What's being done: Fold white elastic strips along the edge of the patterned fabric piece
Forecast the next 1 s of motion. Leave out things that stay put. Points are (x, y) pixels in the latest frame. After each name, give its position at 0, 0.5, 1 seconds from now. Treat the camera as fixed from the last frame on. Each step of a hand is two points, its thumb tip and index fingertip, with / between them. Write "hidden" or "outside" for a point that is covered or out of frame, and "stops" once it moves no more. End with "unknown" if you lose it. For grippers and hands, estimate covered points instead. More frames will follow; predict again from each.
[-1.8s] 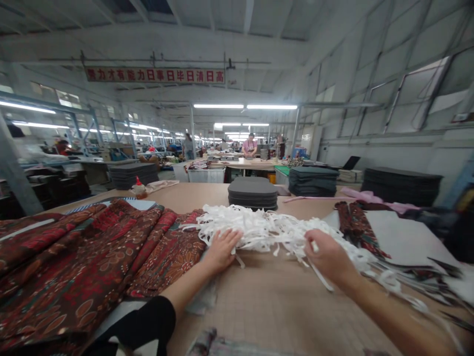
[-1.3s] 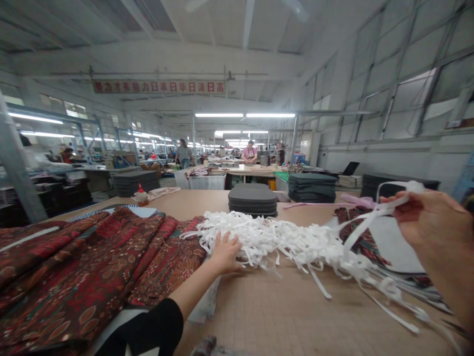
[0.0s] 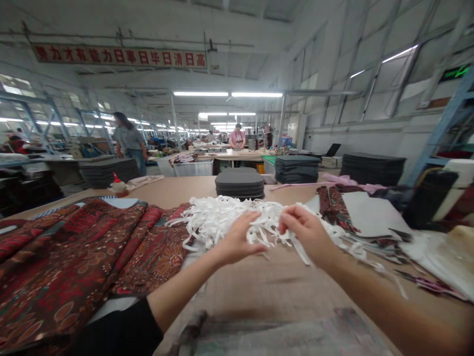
white elastic strip: (298, 245) (418, 145) (255, 261)
left hand: (261, 249)/(259, 220) (247, 235)/(249, 222) (242, 244)/(247, 250)
right hand: (281, 215)/(282, 221) (376, 155)/(382, 170) (265, 266)/(265, 270)

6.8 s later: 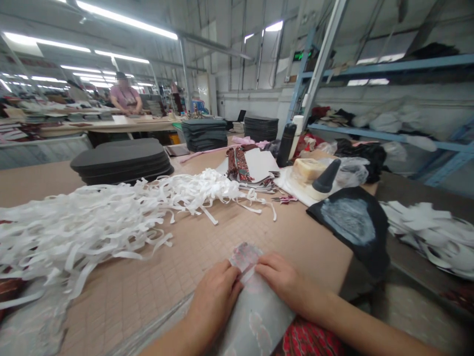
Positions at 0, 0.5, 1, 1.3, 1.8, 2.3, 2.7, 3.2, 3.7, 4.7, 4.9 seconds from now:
patterned fabric piece with gray backing: (248, 321) (255, 323) (252, 323) (243, 325) outside outside outside outside outside outside outside
left hand: (237, 282)/(240, 284) (236, 297)/(246, 286) (229, 306)/(241, 293) (200, 325)/(221, 307) outside outside outside outside outside outside outside
right hand: (263, 276)/(256, 277) (265, 266)/(253, 266) (264, 278)/(253, 277) (262, 271)/(249, 276) (252, 294)/(244, 294) (203, 347)/(195, 352) outside outside outside outside outside

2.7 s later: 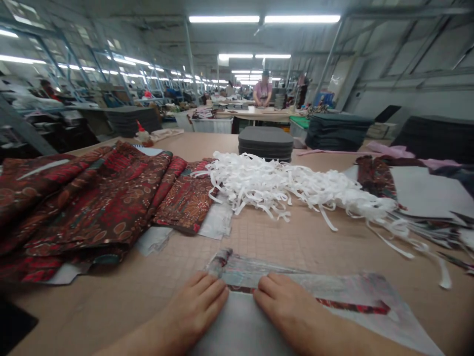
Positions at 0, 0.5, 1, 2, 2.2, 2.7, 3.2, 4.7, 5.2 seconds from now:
patterned fabric piece with gray backing: (256, 326) (231, 329) (232, 330) (251, 319) (250, 319) (248, 326) (338, 339) (327, 327) hidden
left hand: (223, 305)/(234, 296) (211, 295)/(216, 298) (209, 293)/(215, 297) (213, 290)/(216, 290) (214, 292)/(218, 290) (210, 294)/(222, 285) (288, 301)/(295, 305) unknown
right hand: (259, 305)/(254, 307) (225, 302)/(223, 303) (224, 303)/(223, 303) (222, 276)/(221, 280) (222, 278)/(219, 278) (236, 290)/(233, 290) (393, 328)/(373, 322) (389, 298)/(392, 300) (342, 256)/(338, 262)

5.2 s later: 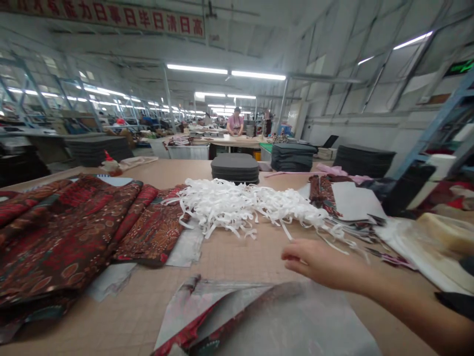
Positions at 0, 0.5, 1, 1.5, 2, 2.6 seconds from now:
white elastic strip: hidden (242, 225) (255, 229) (305, 231) (282, 263) (279, 254)
right hand: (286, 261)/(285, 267) (237, 216)/(230, 214) (257, 229)/(252, 224) (316, 237)/(314, 234) (287, 247)/(290, 236) (318, 239)/(322, 233)

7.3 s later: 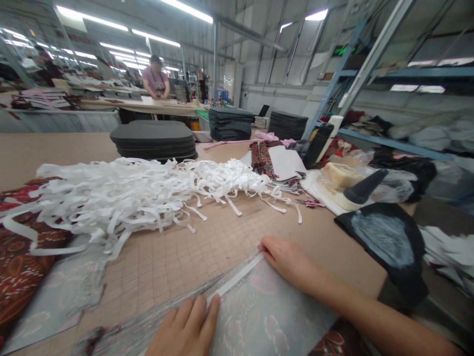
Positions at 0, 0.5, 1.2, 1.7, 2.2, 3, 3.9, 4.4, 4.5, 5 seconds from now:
white elastic strip: (233, 280) (205, 303) (258, 268) (265, 261) (272, 270) (179, 336) (219, 309) outside outside outside
patterned fabric piece with gray backing: (248, 316) (236, 322) (259, 317) (269, 311) (271, 321) (271, 328) (230, 348) (240, 348) (242, 348) (232, 354)
right hand: (269, 250)/(267, 256) (272, 268)/(257, 268) (297, 273)/(299, 276) (291, 271)/(275, 238) (289, 271)/(283, 278) (288, 280)/(274, 273) (264, 291)/(252, 289) (252, 297)/(244, 294) (248, 303)/(241, 297) (285, 280)/(274, 282)

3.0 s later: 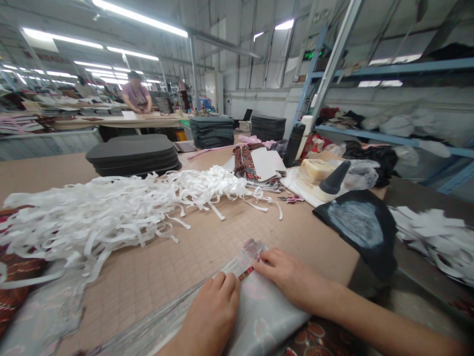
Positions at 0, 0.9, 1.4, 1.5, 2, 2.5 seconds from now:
white elastic strip: (163, 344) (201, 311) outside outside outside hidden
patterned fabric piece with gray backing: (253, 321) (213, 346) (223, 345) (225, 345) (214, 352) outside
left hand: (231, 297)/(241, 288) (177, 324)/(188, 326) (206, 308)/(215, 307) (208, 311)/(219, 302) outside/(172, 341) outside
right hand: (267, 274)/(256, 269) (244, 287)/(234, 288) (234, 295)/(227, 293) (230, 301)/(223, 297) (264, 274)/(255, 278) (197, 345)/(186, 342)

